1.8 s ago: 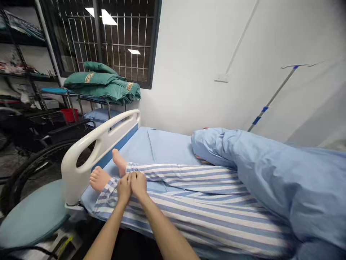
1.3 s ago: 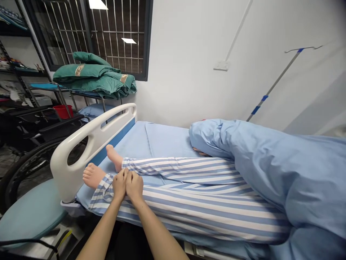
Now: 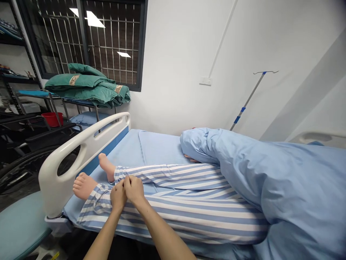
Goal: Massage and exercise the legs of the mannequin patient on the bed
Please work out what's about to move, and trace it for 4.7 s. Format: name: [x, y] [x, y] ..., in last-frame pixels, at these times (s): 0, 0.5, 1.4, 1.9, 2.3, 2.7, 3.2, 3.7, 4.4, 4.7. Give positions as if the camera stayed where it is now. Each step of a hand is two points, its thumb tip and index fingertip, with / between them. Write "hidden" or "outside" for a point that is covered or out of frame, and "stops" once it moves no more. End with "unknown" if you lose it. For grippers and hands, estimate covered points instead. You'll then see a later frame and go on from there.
left hand: [125, 183]/[126, 187] [126, 183]/[127, 188] [133, 180]/[134, 187] [134, 181]/[135, 188] [135, 182]/[135, 187] [142, 176]/[142, 182] [140, 180]/[140, 189] [142, 182]/[141, 190] [149, 177]/[148, 185] [148, 182]/[148, 190]
right hand: [128, 177]/[125, 186] [131, 181]/[127, 188] [136, 179]/[130, 187] [137, 180]/[133, 188] [139, 181]/[134, 188] [145, 178]/[139, 186] [143, 179]/[138, 188] [146, 181]/[141, 189] [153, 178]/[149, 188] [152, 179]/[148, 188]

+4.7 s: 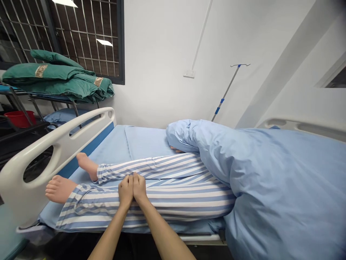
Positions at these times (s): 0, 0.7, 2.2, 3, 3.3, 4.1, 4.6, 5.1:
left hand: [131, 176]/[132, 184] [135, 178]/[136, 185] [143, 176]/[144, 184] [155, 169]/[156, 176] [151, 175]/[153, 182] [157, 179]/[156, 179] [158, 170]/[160, 180] [164, 178]/[166, 183]
right hand: [135, 173]/[131, 182] [140, 176]/[136, 185] [147, 172]/[145, 182] [158, 170]/[153, 178] [155, 172]/[152, 182] [163, 177]/[158, 185] [167, 174]/[164, 185] [168, 174]/[167, 184]

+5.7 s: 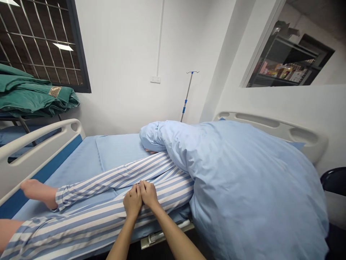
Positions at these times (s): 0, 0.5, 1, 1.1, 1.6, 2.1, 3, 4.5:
left hand: [138, 186]/[138, 189] [135, 175]/[136, 184] [141, 182]/[144, 188] [141, 182]/[144, 187] [143, 183]/[146, 188] [128, 188]/[125, 196] [67, 205]/[67, 214] [56, 201]/[57, 210]
right hand: [141, 180]/[139, 189] [143, 178]/[144, 189] [144, 179]/[146, 188] [144, 179]/[144, 188] [147, 173]/[147, 182] [150, 177]/[150, 186] [135, 183]/[138, 191] [66, 196]/[61, 208]

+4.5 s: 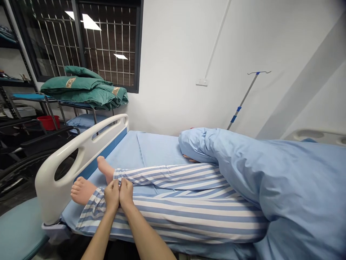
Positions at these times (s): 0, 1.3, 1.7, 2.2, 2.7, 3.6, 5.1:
left hand: [118, 179]/[118, 187] [126, 183]/[128, 186] [127, 177]/[127, 184] [127, 185]/[129, 185] [129, 188]/[130, 186] [135, 178]/[136, 185] [144, 175]/[143, 184]
right hand: [124, 178]/[120, 186] [131, 179]/[125, 187] [132, 179]/[126, 188] [132, 181]/[126, 189] [135, 182]/[130, 191] [140, 178]/[134, 187] [148, 179]/[141, 188]

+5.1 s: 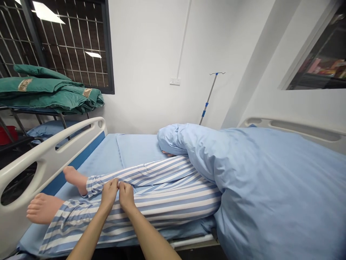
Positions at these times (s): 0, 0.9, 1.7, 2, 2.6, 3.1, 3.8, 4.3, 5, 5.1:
left hand: [117, 179]/[117, 187] [124, 189]/[126, 192] [129, 181]/[131, 189] [131, 181]/[132, 189] [135, 185]/[136, 192] [138, 186]/[138, 194] [144, 181]/[145, 190] [145, 187]/[147, 189] [149, 183]/[149, 192] [152, 178]/[152, 187]
right hand: [122, 182]/[116, 191] [126, 181]/[124, 192] [133, 181]/[129, 191] [135, 180]/[134, 190] [138, 179]/[136, 188] [143, 182]/[141, 193] [146, 180]/[146, 188] [149, 179]/[147, 188] [157, 179]/[155, 190] [158, 178]/[157, 188]

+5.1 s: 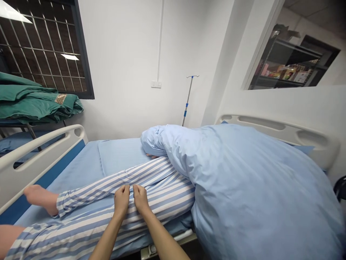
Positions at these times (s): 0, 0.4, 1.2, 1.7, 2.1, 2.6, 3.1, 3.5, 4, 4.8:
left hand: [129, 184]/[128, 194] [133, 186]/[134, 195] [138, 192]/[139, 198] [139, 185]/[140, 193] [143, 186]/[145, 193] [145, 187]/[147, 194] [147, 186]/[147, 195] [150, 182]/[152, 189] [150, 186]/[154, 191] [128, 192]/[129, 200]
right hand: [135, 184]/[134, 195] [136, 184]/[135, 194] [141, 187]/[140, 196] [143, 185]/[141, 195] [146, 183]/[146, 192] [145, 181]/[147, 191] [150, 182]/[150, 191] [153, 179]/[155, 188] [151, 179]/[155, 188] [159, 180]/[163, 189]

